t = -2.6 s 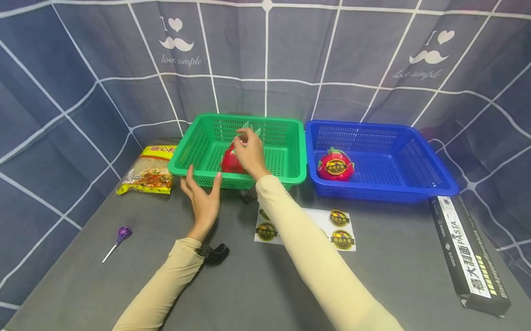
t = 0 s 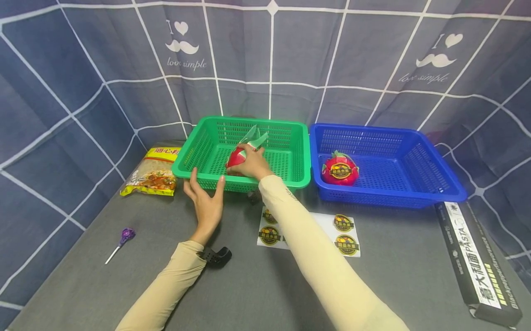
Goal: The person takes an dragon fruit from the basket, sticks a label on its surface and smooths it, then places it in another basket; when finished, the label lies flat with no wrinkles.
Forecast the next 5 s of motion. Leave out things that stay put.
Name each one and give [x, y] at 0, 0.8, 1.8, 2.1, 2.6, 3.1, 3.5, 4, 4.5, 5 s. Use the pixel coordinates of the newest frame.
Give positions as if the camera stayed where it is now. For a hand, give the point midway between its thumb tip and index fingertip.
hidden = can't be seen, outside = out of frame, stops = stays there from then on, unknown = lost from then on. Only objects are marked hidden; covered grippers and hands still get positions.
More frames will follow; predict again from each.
red dragon fruit with green tips: [241, 158] [239, 163] [237, 161] [236, 160] [238, 157] [242, 153] [247, 154] [262, 166] [274, 180] [278, 209]
right hand: [230, 156] [236, 151] [234, 149] [233, 147] [239, 143] [246, 140] [252, 142] [267, 155] [281, 171] [282, 204]

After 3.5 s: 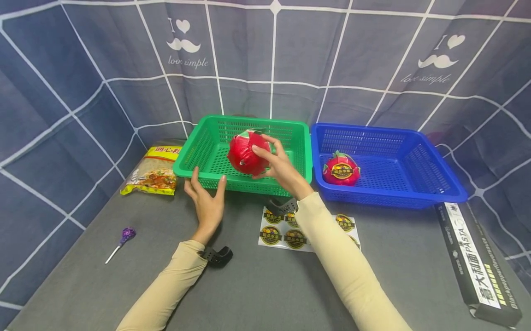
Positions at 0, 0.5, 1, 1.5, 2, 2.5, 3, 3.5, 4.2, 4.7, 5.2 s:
red dragon fruit with green tips: [250, 154] [264, 166] [276, 180] [280, 209] [288, 253] [293, 288] [293, 294] stops
right hand: [254, 141] [270, 155] [283, 171] [285, 204] [292, 253] [297, 293] [299, 304] [296, 302] [295, 295] [310, 266] [352, 228]

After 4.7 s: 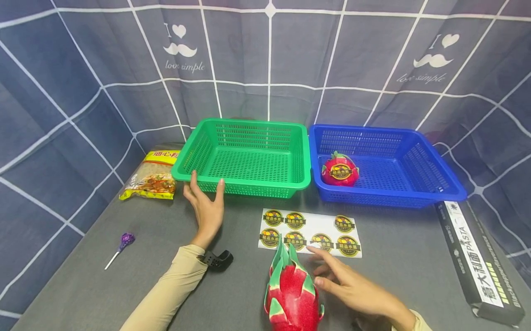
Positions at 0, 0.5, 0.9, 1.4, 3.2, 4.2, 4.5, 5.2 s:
round black and gold label: [344, 223] [344, 223] [344, 223] [344, 223] [341, 221] [342, 224] [339, 225] [330, 233]
left hand: [203, 176] [208, 183] [245, 197] [273, 228] unknown
right hand: [310, 267] [352, 228] [361, 226] [359, 227] [351, 221] [344, 224] [342, 224] [329, 233]

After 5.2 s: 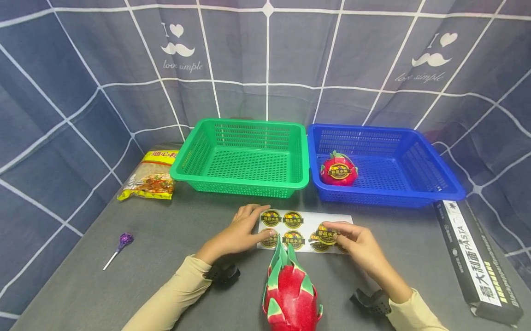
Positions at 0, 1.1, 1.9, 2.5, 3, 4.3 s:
red dragon fruit with green tips: [291, 297] [292, 297] [294, 296] [287, 261] [283, 245] [284, 242]
round black and gold label: [327, 234] [314, 270] [317, 271] [318, 251] [310, 250] [304, 248]
left hand: [271, 221] [297, 270] [302, 287] [287, 236] [278, 221] [277, 219]
right hand: [327, 233] [310, 264] [308, 264] [312, 242] [301, 243] [296, 239]

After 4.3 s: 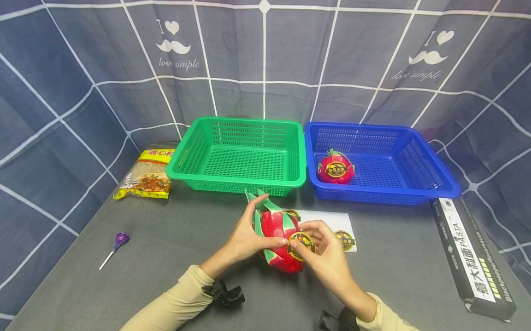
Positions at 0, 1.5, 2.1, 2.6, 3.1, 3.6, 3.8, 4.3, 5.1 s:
red dragon fruit with green tips: [281, 240] [286, 239] [287, 239] [287, 240] [287, 240] [287, 242] [290, 248] [292, 257] [292, 266]
round black and gold label: [301, 246] [305, 244] [304, 243] [302, 244] [302, 243] [303, 248] [306, 258] [309, 273] [307, 286]
left hand: [274, 218] [275, 222] [276, 223] [277, 224] [276, 224] [278, 227] [283, 234] [289, 245] [291, 247]
right hand: [293, 238] [300, 232] [303, 230] [306, 230] [308, 230] [315, 226] [310, 219] [294, 245] [293, 255]

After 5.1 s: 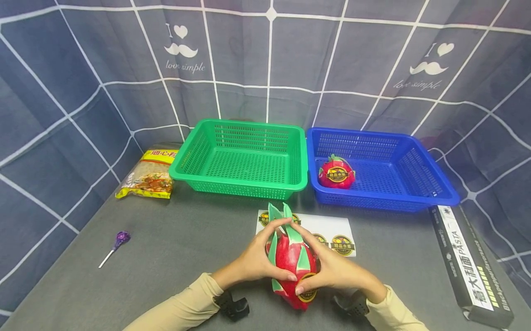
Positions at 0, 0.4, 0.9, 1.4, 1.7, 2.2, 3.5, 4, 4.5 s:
red dragon fruit with green tips: [292, 268] [293, 268] [302, 259] [334, 228] [362, 202] [372, 183] [380, 161] [373, 174] hidden
round black and gold label: [307, 288] [308, 288] [316, 281] [345, 249] [368, 221] [386, 190] [389, 159] [380, 171] hidden
left hand: [292, 249] [292, 247] [280, 227] [296, 194] [320, 186] [327, 177] stops
right hand: [293, 257] [292, 255] [303, 245] [337, 217] [369, 193] [378, 174] [385, 156] [378, 168] unknown

